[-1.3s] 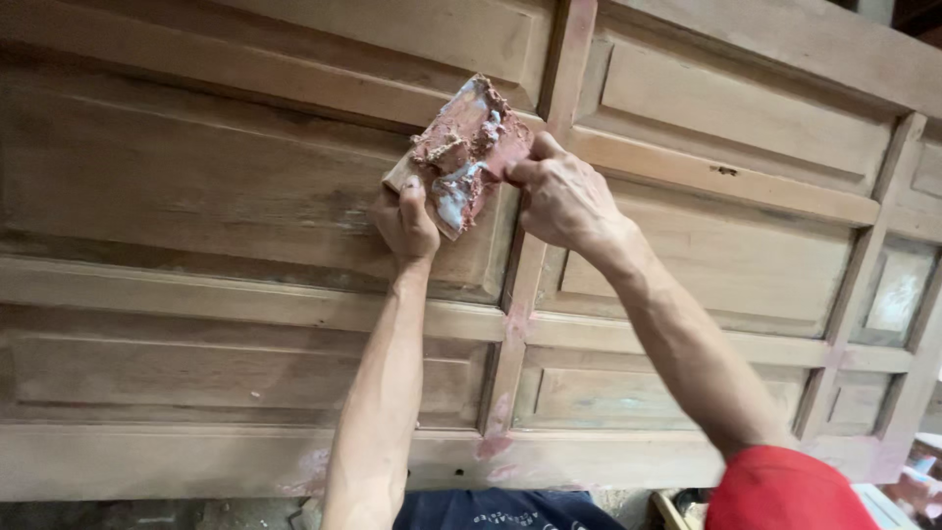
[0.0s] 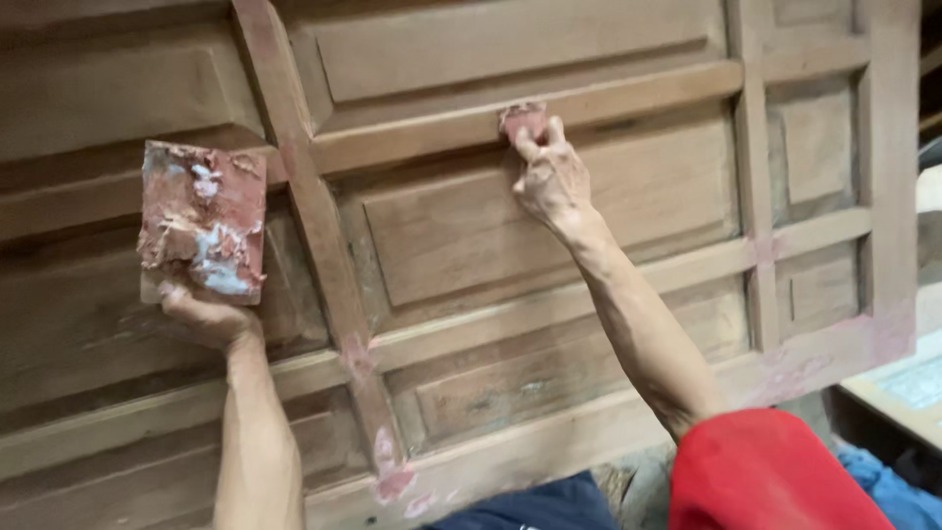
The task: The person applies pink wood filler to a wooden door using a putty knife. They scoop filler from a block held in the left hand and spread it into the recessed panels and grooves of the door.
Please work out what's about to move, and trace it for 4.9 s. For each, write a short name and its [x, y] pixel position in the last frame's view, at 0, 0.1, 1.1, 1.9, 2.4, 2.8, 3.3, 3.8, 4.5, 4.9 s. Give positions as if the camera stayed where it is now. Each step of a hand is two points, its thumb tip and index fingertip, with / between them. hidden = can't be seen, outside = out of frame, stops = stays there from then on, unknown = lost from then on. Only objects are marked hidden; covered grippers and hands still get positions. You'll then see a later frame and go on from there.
putty knife: [527, 132] [523, 139] [519, 126] [507, 127] [522, 127] [528, 116] [520, 130] [519, 131] [548, 121] [517, 129]
right hand: [534, 167]/[520, 130] [541, 164]/[519, 141] [524, 141]/[505, 123] [515, 159]/[500, 136] [510, 164]/[505, 141] [549, 141]/[517, 125] [520, 160]/[513, 129] [519, 157]/[508, 137] [571, 144]/[544, 131] [519, 163]/[510, 129]

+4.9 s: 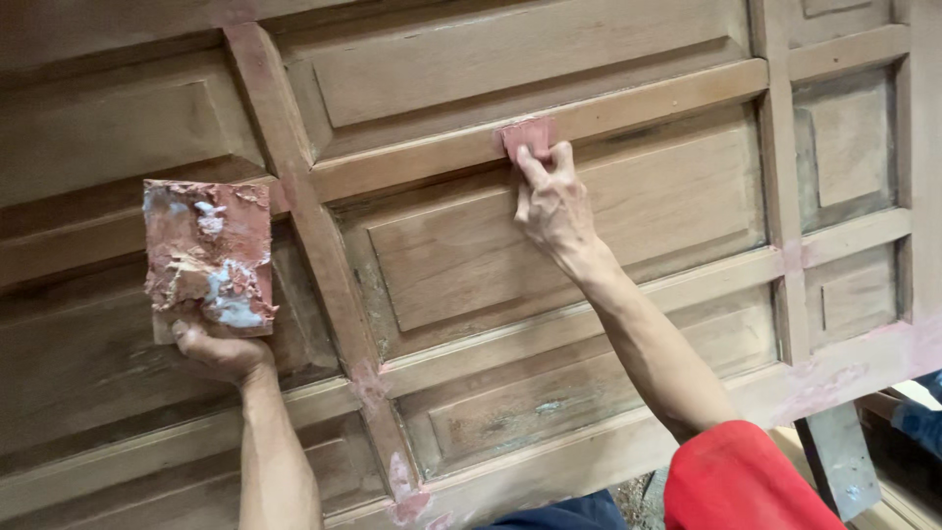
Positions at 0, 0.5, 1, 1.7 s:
putty knife: [528, 149] [519, 144] [526, 147] [501, 259]
left hand: [183, 329]/[183, 296] [180, 324]/[176, 291] [178, 328]/[172, 289] [189, 340]/[200, 316]
right hand: [532, 183]/[522, 148] [523, 181]/[515, 146] [556, 172]/[513, 161] [516, 280]/[514, 266]

